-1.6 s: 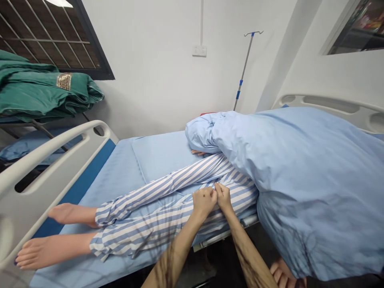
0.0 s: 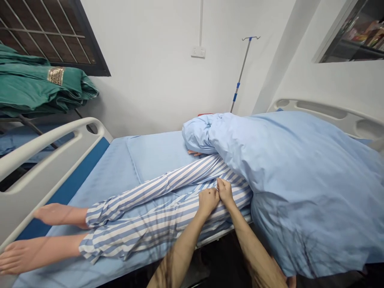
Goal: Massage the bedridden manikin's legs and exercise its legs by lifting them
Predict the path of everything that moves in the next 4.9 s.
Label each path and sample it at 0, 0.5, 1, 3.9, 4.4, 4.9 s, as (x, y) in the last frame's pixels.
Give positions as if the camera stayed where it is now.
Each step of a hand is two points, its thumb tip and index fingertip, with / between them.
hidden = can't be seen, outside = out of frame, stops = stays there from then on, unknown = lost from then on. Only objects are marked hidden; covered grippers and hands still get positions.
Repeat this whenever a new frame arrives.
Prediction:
left hand: (215, 191)/(215, 195) (215, 192)/(215, 195) (221, 190)/(221, 194) (120, 221)/(125, 226) unknown
right hand: (217, 177)/(220, 188) (222, 173)/(226, 183) (223, 174)/(226, 184) (111, 210)/(122, 223) (135, 208)/(144, 218) (134, 208)/(143, 219)

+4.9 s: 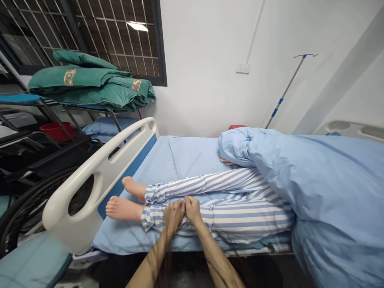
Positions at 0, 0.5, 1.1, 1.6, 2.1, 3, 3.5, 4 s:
left hand: (181, 203)/(182, 210) (180, 204)/(181, 209) (199, 204)/(200, 209) (198, 204)/(199, 210) (202, 202)/(202, 208) (218, 204)/(217, 209) unknown
right hand: (184, 196)/(188, 208) (201, 194)/(204, 205) (205, 192)/(207, 204) (218, 191)/(221, 203) (222, 195)/(223, 207) (231, 197)/(233, 207) (237, 194)/(239, 206) (240, 193)/(244, 205)

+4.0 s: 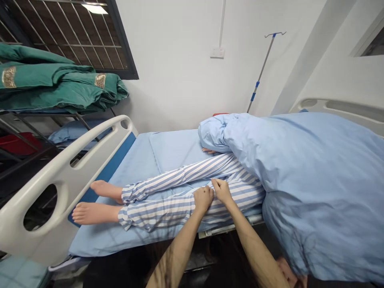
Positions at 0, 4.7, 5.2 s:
manikin's right leg in striped pajamas: (170, 179) (174, 177) (173, 165)
right hand: (212, 178)/(217, 189) (128, 197)/(127, 187) (116, 175)/(118, 161)

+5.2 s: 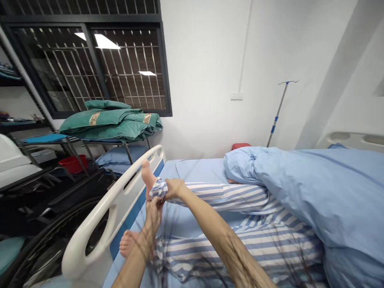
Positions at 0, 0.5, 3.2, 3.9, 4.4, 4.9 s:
manikin's right leg in striped pajamas: (207, 195) (210, 167) (205, 211) (205, 210) (205, 196) (208, 166)
left hand: (161, 198)/(158, 194) (183, 145)/(176, 138) unknown
right hand: (163, 202)/(163, 188) (184, 155)/(184, 148) (168, 221)/(167, 216) (167, 222)/(167, 215) (166, 201)/(168, 194) (187, 153)/(188, 146)

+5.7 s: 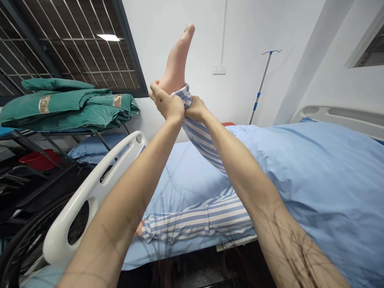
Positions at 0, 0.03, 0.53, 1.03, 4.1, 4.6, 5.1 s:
manikin's right leg in striped pajamas: (200, 138) (200, 138) (205, 133) (209, 131) (180, 154) (213, 129) (219, 123)
left hand: (174, 92)/(161, 79) (174, 91)/(161, 79) (178, 84)/(169, 70) (182, 85)/(173, 66) (147, 138)/(142, 131) (186, 83)/(182, 62) (198, 73)/(196, 47)
right hand: (179, 111)/(183, 108) (180, 111)/(183, 108) (185, 105)/(188, 103) (187, 100)/(191, 100) (161, 139)/(164, 134) (193, 100)/(196, 93) (204, 91)/(206, 87)

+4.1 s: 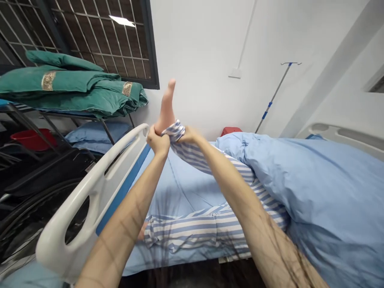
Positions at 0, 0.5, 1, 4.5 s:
manikin's right leg in striped pajamas: (197, 157) (241, 137) (249, 131) (222, 151)
left hand: (165, 136)/(160, 127) (228, 84)/(228, 61) (245, 75)/(248, 47) (198, 110)/(182, 94)
right hand: (180, 138)/(181, 133) (226, 103)/(228, 95) (240, 95)/(239, 91) unknown

